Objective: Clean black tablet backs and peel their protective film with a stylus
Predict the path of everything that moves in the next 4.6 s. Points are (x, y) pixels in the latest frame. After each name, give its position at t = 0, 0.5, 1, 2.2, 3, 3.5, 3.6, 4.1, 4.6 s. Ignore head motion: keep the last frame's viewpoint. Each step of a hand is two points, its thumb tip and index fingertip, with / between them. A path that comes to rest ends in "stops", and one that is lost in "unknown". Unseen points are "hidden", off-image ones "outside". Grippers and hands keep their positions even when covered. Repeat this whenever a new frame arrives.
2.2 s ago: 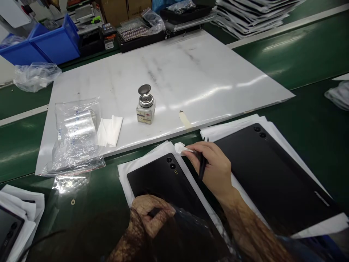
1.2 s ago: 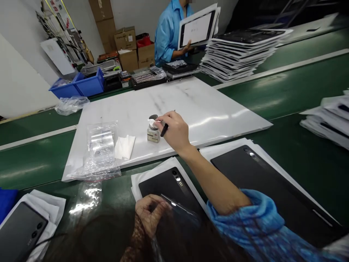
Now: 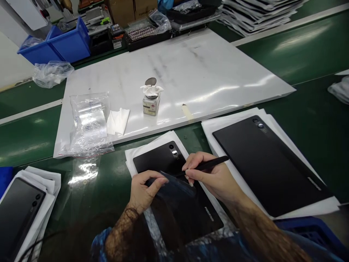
black stylus-like tweezers: (207, 164) (204, 148) (200, 147) (208, 164) (206, 152) (203, 152) (204, 152) (206, 169) (192, 164)
right hand: (182, 171)/(190, 170) (185, 146)/(193, 149) (180, 142)/(189, 146) (188, 171)/(194, 171) (186, 147)/(195, 151) (183, 148)/(192, 152) (183, 147)/(192, 152) (191, 152)/(185, 152) (185, 150)/(170, 151)

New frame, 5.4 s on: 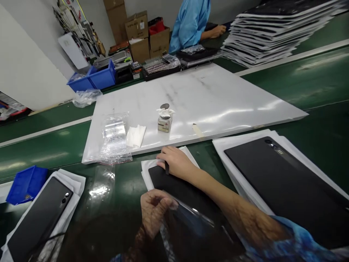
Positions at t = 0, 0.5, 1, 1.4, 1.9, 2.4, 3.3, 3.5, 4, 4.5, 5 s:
small crumpled white wipe: (165, 112) (165, 112) (165, 112) (165, 112) (179, 130) (179, 162) (192, 159) (186, 135) (166, 113) stops
black stylus-like tweezers: (167, 167) (238, 165) outside (228, 121) (198, 139) (196, 169) (207, 170) (205, 143) (191, 121) (227, 182) (221, 180)
clear plastic film sheet: (191, 229) (190, 220) (189, 212) (188, 206) (188, 207) (192, 210) (191, 212) (190, 211) (185, 209) stops
black tablet on white sleeve: (188, 211) (203, 224) (316, 201) (288, 188) stops
right hand: (158, 158)/(158, 161) (203, 158)/(199, 144) (302, 151)/(297, 154) (211, 114)/(207, 113) (180, 130)/(179, 132) (184, 160)/(182, 165) (195, 158)/(193, 164) (190, 134)/(188, 136) (177, 113)/(173, 113) (205, 186)/(213, 187) (204, 188)/(213, 188)

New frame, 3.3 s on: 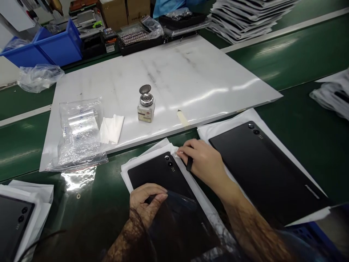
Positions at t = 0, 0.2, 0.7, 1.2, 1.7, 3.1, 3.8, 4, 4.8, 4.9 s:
small crumpled white wipe: (174, 151) (168, 124) (145, 98) stops
black stylus-like tweezers: (190, 162) (189, 133) (176, 108) (213, 178) (206, 176) (193, 155) (211, 178) (209, 178) (210, 179) (213, 179)
clear plastic film sheet: (176, 217) (174, 216) (169, 214) (171, 219) (170, 217) (170, 215) (170, 218) stops
right hand: (178, 149)/(176, 155) (173, 123)/(171, 125) (157, 98)/(153, 97) (191, 186)/(197, 182) (189, 188)/(197, 183) (173, 152)/(184, 156) (196, 189)/(201, 185) (194, 189)/(198, 185) (195, 190)/(200, 185) (197, 190)/(203, 186)

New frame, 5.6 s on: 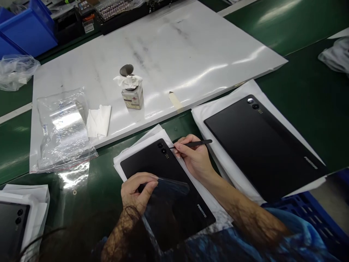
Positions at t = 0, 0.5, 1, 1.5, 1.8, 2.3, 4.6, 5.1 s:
black stylus-like tweezers: (194, 144) (193, 145) (194, 145) (186, 161) (180, 155) (177, 147) (206, 143) outside
black tablet on white sleeve: (166, 191) (166, 191) (166, 191) (166, 191) (166, 191) (166, 191) (165, 182) (289, 152)
right hand: (173, 143)/(184, 146) (171, 145)/(182, 147) (173, 143)/(182, 147) (176, 154)/(162, 154) (174, 147)/(159, 150) (170, 143)/(154, 146) (180, 150)/(170, 129) (319, 92)/(299, 100)

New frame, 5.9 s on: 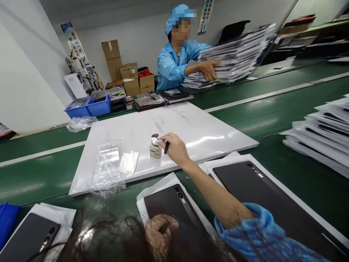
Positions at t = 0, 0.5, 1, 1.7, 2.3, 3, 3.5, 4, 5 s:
small crumpled white wipe: (155, 141) (173, 182) (179, 194) (175, 182) (154, 139) (157, 139) stops
black stylus-like tweezers: (166, 147) (187, 194) (199, 209) (187, 192) (161, 144) (217, 211) (209, 252) (206, 212) (205, 205)
clear plastic film sheet: (183, 240) (185, 240) (188, 244) (188, 245) (174, 234) (178, 242) (179, 249) (181, 246) (181, 246)
left hand: (176, 222)/(177, 225) (176, 226)/(179, 227) (175, 227)/(178, 227) (175, 226)/(178, 227) (165, 215)/(167, 217) (164, 213)/(166, 220) (172, 224)/(170, 214) (172, 224)/(174, 225) (172, 224)/(173, 225)
right hand: (159, 141)/(159, 143) (176, 184)/(174, 189) (180, 190)/(178, 195) (177, 180)/(175, 185) (155, 136)/(154, 137) (198, 207)/(197, 215) (180, 228)/(183, 236) (185, 213)/(192, 218) (183, 201)/(193, 205)

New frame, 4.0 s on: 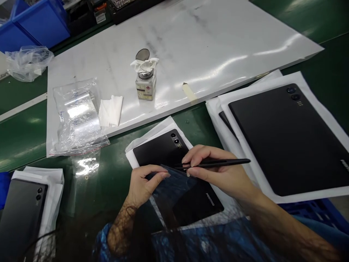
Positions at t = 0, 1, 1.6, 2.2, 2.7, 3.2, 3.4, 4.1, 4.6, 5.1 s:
black stylus-like tweezers: (215, 163) (215, 153) (206, 132) (205, 133) (226, 152) (217, 173) (221, 178) (211, 138) (210, 139) (204, 158)
right hand: (184, 167)/(192, 168) (182, 151)/(195, 154) (182, 129)/(192, 133) (180, 129)/(191, 133) (201, 156)/(208, 158) (183, 175)/(188, 179) (184, 178)/(189, 184) (188, 136)/(196, 139) (186, 136)/(195, 140) (190, 144)/(179, 145)

